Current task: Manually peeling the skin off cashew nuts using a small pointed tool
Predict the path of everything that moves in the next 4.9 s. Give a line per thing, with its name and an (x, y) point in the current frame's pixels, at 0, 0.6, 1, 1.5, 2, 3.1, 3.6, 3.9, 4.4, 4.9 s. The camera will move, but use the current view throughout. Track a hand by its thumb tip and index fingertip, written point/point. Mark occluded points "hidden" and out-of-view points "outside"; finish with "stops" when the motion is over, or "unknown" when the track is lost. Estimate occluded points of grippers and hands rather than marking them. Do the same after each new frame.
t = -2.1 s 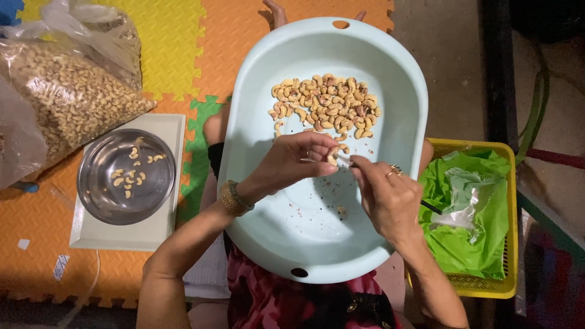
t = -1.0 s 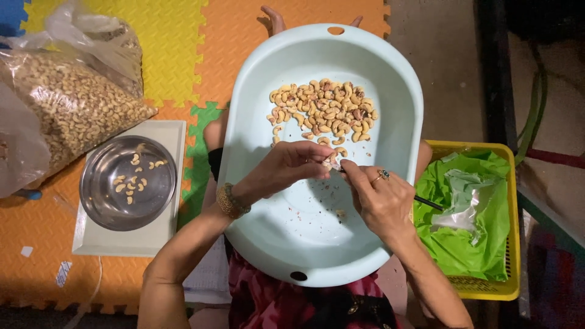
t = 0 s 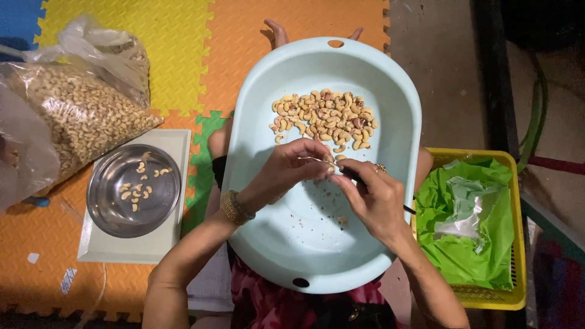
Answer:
right hand: (336, 177)/(339, 165) (335, 172)/(333, 164) (346, 171)/(342, 164) (349, 173)/(346, 166) (343, 170)/(338, 163) (343, 172)/(345, 165) (343, 172)/(338, 166) (351, 171)/(345, 165) stops

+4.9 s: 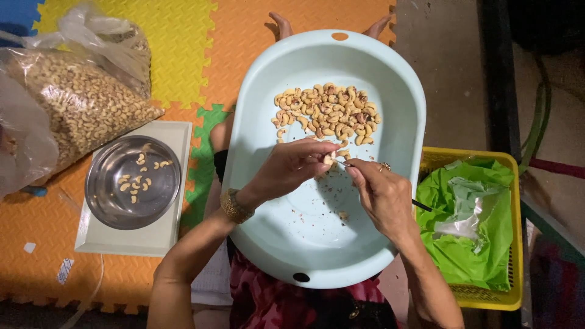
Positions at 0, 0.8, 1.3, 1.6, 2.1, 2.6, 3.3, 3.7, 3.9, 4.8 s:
small black-handled peeling knife: (346, 165) (351, 164) (347, 163) (343, 164) (343, 165) (345, 169) (357, 163) (362, 161) (365, 160) (356, 162)
pale cashew nut: (328, 159) (328, 148) (328, 153) (331, 153) (332, 153) (334, 157) (169, 135) (144, 158) (126, 174) (126, 174)
cashew nut with brown skin patches: hidden hidden hidden hidden hidden hidden (294, 169) (294, 169) (294, 169) (318, 172)
left hand: (323, 167)/(335, 145) (321, 159)/(331, 137) (322, 162)/(334, 146) (324, 162)/(334, 141) (327, 167)/(331, 149) (329, 171)/(332, 153) (178, 142)/(167, 126) (143, 145)/(138, 134) (260, 160)/(270, 151) (314, 173)/(318, 168)
right hand: (352, 170)/(346, 165) (361, 169)/(350, 169) (349, 169)/(346, 161) (348, 170)/(347, 162) (346, 169)/(346, 163) (348, 173)/(347, 167) (359, 165)/(360, 159) (364, 163)/(364, 159) (368, 164)/(368, 158) (360, 168)/(360, 162)

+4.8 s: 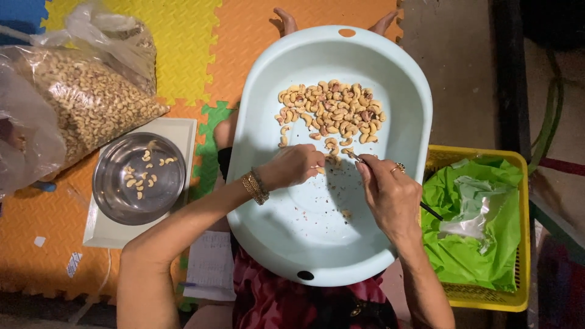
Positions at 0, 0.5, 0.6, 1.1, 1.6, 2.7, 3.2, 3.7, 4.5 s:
small black-handled peeling knife: (357, 159) (357, 160) (356, 159) (359, 163) (355, 168) (355, 164) (349, 168) (351, 168) (349, 175)
cashew nut with brown skin patches: (319, 169) (322, 173) (322, 172) (334, 161) stops
left hand: (316, 171)/(320, 165) (320, 172)/(324, 170) (319, 172)/(324, 168) (333, 165)/(335, 154) (332, 170)/(338, 156) (335, 168)/(343, 151) (334, 171)/(343, 152) (332, 170)/(340, 151) (329, 176)/(338, 155)
right hand: (361, 165)/(361, 159) (359, 166)/(359, 161) (359, 165)/(360, 159) (359, 167)/(359, 161) (353, 173)/(351, 166) (356, 171)/(351, 162) (352, 173)/(348, 165) (357, 167)/(354, 161) (352, 180)/(345, 172)

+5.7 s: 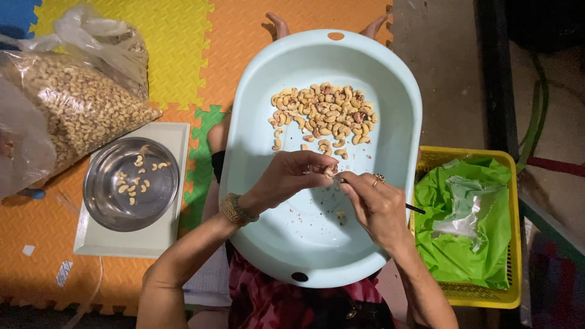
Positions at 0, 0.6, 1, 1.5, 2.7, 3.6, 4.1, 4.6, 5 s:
right hand: (344, 184)/(340, 180) (353, 181)/(348, 172) (348, 182)/(342, 174) (349, 177)/(346, 169) (346, 173)/(344, 167) (348, 183)/(340, 175) stops

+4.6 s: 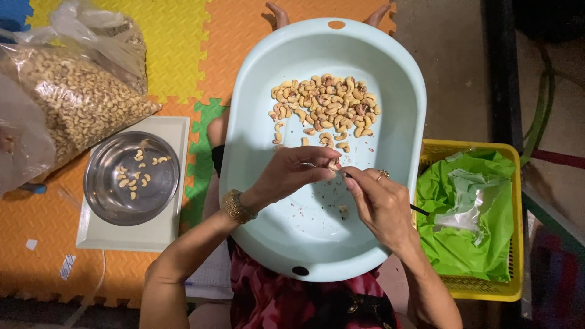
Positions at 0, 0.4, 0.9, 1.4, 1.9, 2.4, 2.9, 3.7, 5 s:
small black-handled peeling knife: (345, 174) (343, 173) (343, 171) (344, 170) (358, 161) (349, 167) (349, 170) (343, 166) (343, 169)
left hand: (329, 176)/(335, 154) (326, 175)/(334, 157) (327, 175)/(335, 158) (326, 174)/(333, 159) (330, 177)/(334, 163) (333, 179)/(336, 160) (328, 176)/(332, 161) (331, 176)/(328, 164) (328, 173)/(333, 165)
right hand: (349, 178)/(342, 171) (346, 176)/(343, 170) (350, 173)/(345, 171) (352, 171)/(348, 162) (365, 163)/(362, 155) (346, 170)/(345, 166) stops

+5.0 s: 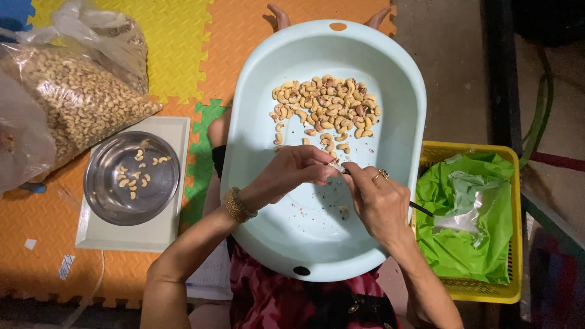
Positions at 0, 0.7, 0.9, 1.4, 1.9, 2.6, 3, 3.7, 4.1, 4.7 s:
small black-handled peeling knife: (344, 170) (344, 170) (344, 169) (358, 161) (343, 171) (343, 171) (342, 171) (348, 170) (344, 173) (352, 159)
cashew nut with brown skin patches: (332, 164) (333, 165) (333, 164) (329, 161) (329, 161) (331, 163) (331, 164) (331, 163) (332, 166) (335, 183)
left hand: (329, 174)/(334, 166) (329, 171)/(333, 165) (329, 167)/(329, 171) (330, 171)/(331, 159) (330, 172)/(330, 159) (331, 176)/(332, 161) (331, 175)/(331, 163) (328, 172)/(335, 158) (329, 175)/(332, 162) (332, 190)/(335, 181)
right hand: (348, 174)/(345, 168) (352, 172)/(348, 164) (353, 171)/(349, 164) (362, 164)/(360, 157) (348, 176)/(345, 169) (347, 175)/(344, 168) (347, 176)/(344, 169) (355, 176)/(350, 169) (347, 177)/(346, 170) (355, 162)/(354, 158)

